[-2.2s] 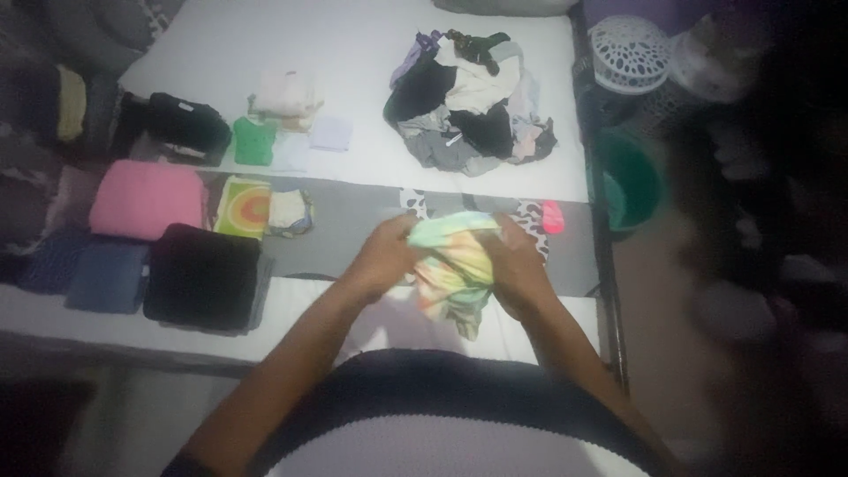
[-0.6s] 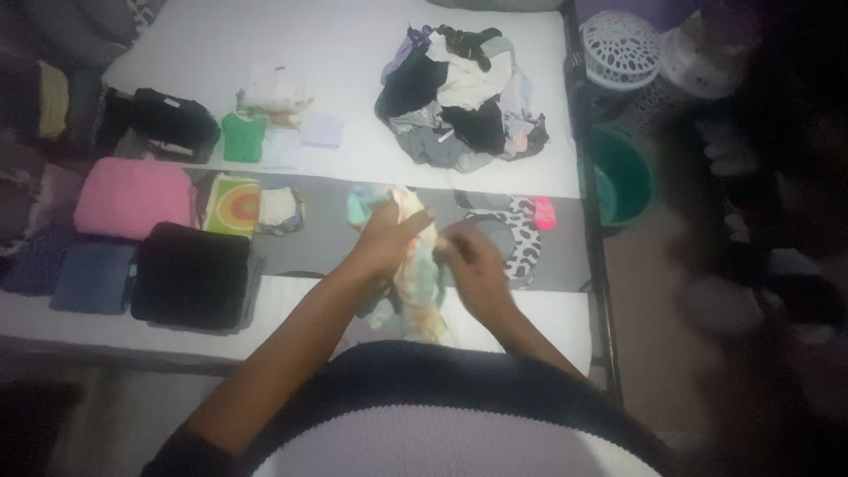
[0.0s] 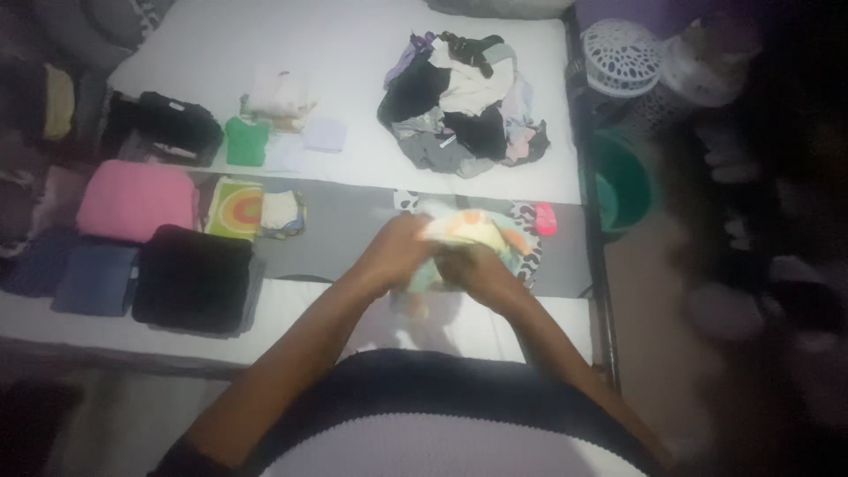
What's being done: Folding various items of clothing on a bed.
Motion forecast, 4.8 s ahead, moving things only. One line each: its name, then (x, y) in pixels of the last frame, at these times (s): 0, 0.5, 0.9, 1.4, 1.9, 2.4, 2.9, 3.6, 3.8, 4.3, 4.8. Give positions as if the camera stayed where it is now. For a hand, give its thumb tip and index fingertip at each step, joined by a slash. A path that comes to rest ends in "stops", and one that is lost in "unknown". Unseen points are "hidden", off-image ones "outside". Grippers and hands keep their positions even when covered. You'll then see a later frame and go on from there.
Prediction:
tie-dye T-shirt: (466, 241) (433, 267) (445, 245) (438, 251) (437, 257) (440, 239) (436, 261) (472, 241) (471, 240) (464, 255) (437, 249)
left hand: (438, 241)/(437, 241) (426, 216)/(448, 229) (387, 224)/(403, 244) (353, 205)/(401, 200) (372, 212)/(399, 224) (352, 213)/(378, 217) (361, 209)/(379, 223) (414, 254)/(404, 241) (432, 266)/(427, 238) (391, 265)/(376, 259) (373, 221)/(364, 210)
right hand: (445, 266)/(440, 263) (450, 253)/(428, 244) (535, 206)/(509, 201) (535, 204)/(483, 219) (538, 208)/(519, 208) (550, 215)/(549, 222) (561, 200)/(538, 204) (513, 196)/(503, 183) (518, 198)/(505, 184) (565, 205)/(581, 188) (542, 230)/(542, 208)

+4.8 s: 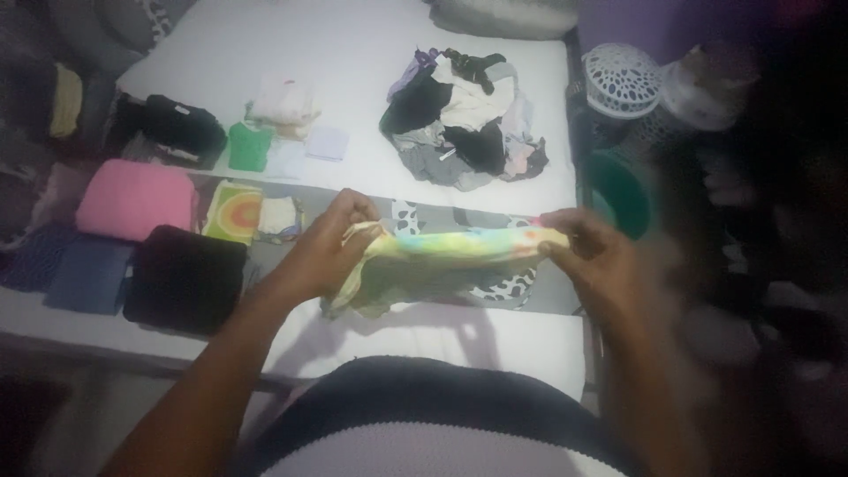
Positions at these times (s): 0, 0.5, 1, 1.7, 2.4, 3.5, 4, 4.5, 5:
tie-dye T-shirt: (440, 262) (444, 256) (420, 278) (419, 213) (414, 261) stops
left hand: (379, 231)/(371, 220) (343, 245)/(335, 222) (317, 267)/(326, 251) (356, 218)/(343, 208) (353, 268)/(353, 264) (409, 249)/(404, 229) (396, 239)/(385, 215) (378, 277)/(357, 251) (363, 308)/(373, 278)
right hand: (545, 248)/(546, 226) (564, 230)/(556, 218) (530, 270)/(525, 266) (504, 239)/(503, 225) (477, 264)/(476, 266) (397, 245)/(408, 225) (416, 249)/(425, 226) (455, 293)/(480, 268) (448, 311)/(450, 282)

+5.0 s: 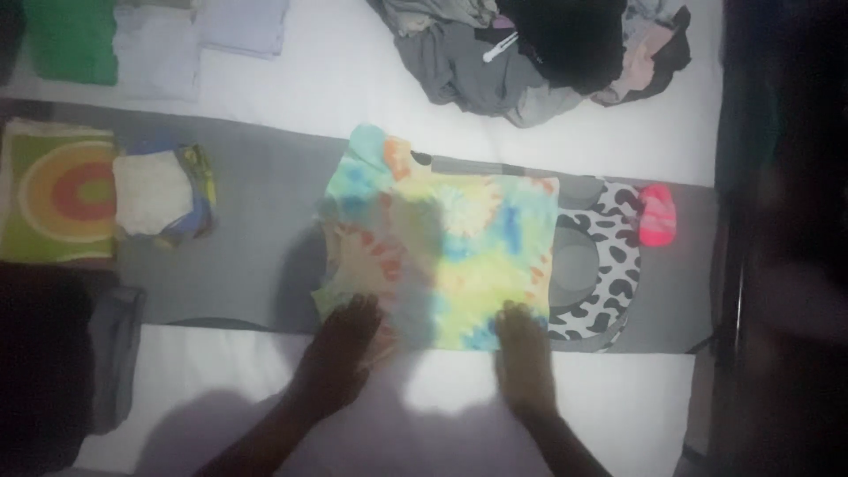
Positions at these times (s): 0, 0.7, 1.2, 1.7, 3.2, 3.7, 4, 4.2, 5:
tie-dye T-shirt: (440, 258) (441, 240) (444, 243) (443, 242) (462, 221) (463, 221) (460, 223) (457, 223) (450, 238)
left hand: (360, 359)/(377, 313) (356, 265)/(364, 257) (345, 287)/(348, 273) (425, 308)/(421, 274) (391, 216)/(377, 208) (370, 215)/(369, 214) (356, 248)/(358, 245) (369, 245)/(371, 238) (384, 169)/(363, 153)
right hand: (495, 350)/(503, 307) (538, 291)/(539, 285) (538, 282)/(545, 279) (435, 303)/(445, 266) (415, 216)/(421, 212) (418, 230)/(420, 213) (432, 271)/(416, 261) (418, 280)/(400, 247) (551, 188)/(567, 188)

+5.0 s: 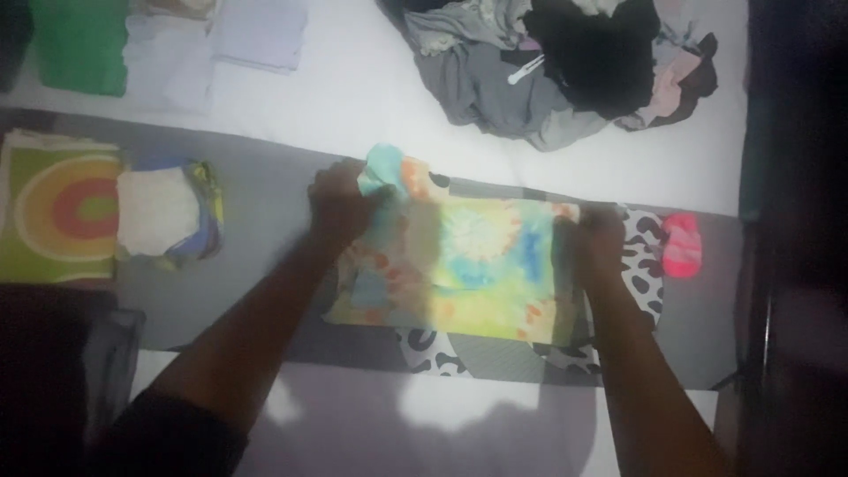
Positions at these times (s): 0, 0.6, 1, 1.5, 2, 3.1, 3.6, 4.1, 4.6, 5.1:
tie-dye T-shirt: (457, 262) (461, 269) (456, 284) (452, 285) (451, 281) (451, 286) (459, 295) (438, 284) stops
left hand: (390, 192)/(368, 174) (363, 219)/(360, 207) (354, 278)/(356, 261) (357, 283)/(358, 254) (376, 283)/(367, 252) (404, 278)/(379, 224) (428, 283)/(404, 233) (494, 292)/(493, 279) (498, 292)/(491, 281) (504, 299)/(492, 272)
right hand: (564, 214)/(580, 214) (569, 244)/(590, 221) (576, 293)/(577, 271) (562, 288)/(568, 273) (435, 268)/(444, 250) (451, 273)/(506, 232) (558, 299)/(567, 313) (487, 314)/(512, 302) (532, 307)/(549, 298) (544, 301)/(547, 295)

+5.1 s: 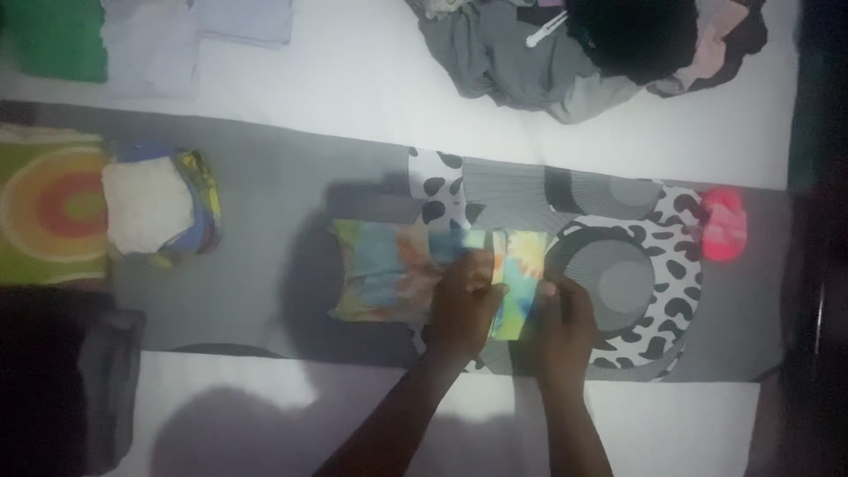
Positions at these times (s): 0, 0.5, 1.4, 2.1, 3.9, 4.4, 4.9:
tie-dye T-shirt: (437, 276) (443, 275) (422, 265) (385, 268) outside outside hidden
left hand: (505, 288)/(491, 260) (517, 283)/(510, 259) (492, 291)/(480, 271) (343, 262)/(349, 263) outside outside unknown
right hand: (547, 290)/(551, 282) (552, 296)/(563, 277) (474, 297)/(492, 273) (376, 279)/(382, 217) unknown

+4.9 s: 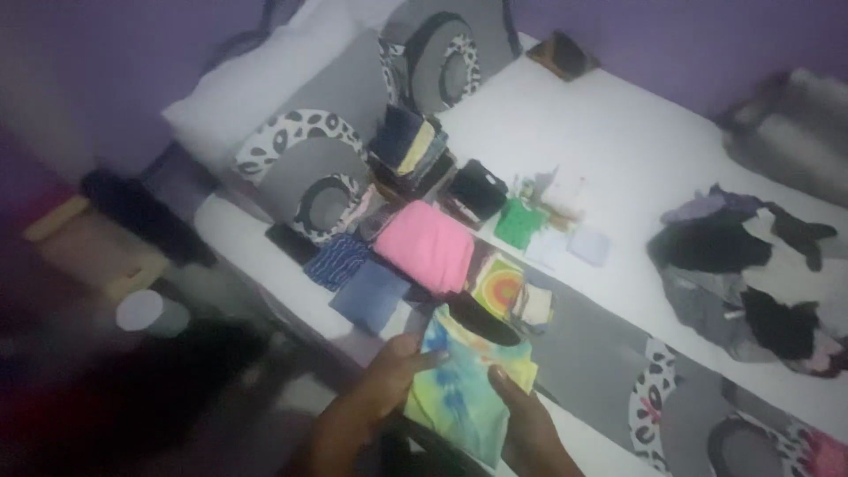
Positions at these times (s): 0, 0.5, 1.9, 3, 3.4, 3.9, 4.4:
tie-dye T-shirt: (466, 387) (495, 369) (485, 280) (476, 225) (465, 242) hidden hidden
stack of folded black clothes: (476, 192) (476, 192) (474, 199) (468, 128) (469, 180) (469, 195) (462, 194)
left hand: (444, 355)/(452, 355) (448, 317)/(464, 326) (471, 205)/(474, 219) (453, 133)/(467, 133) (452, 174)/(461, 180) (464, 226)/(468, 215) (459, 214)/(464, 219)
right hand: (497, 371)/(471, 360) (533, 344)/(499, 341) (504, 275)/(494, 273) (496, 218)/(484, 217) (484, 235)/(493, 221) (494, 192)/(501, 192) (460, 196)/(472, 179)

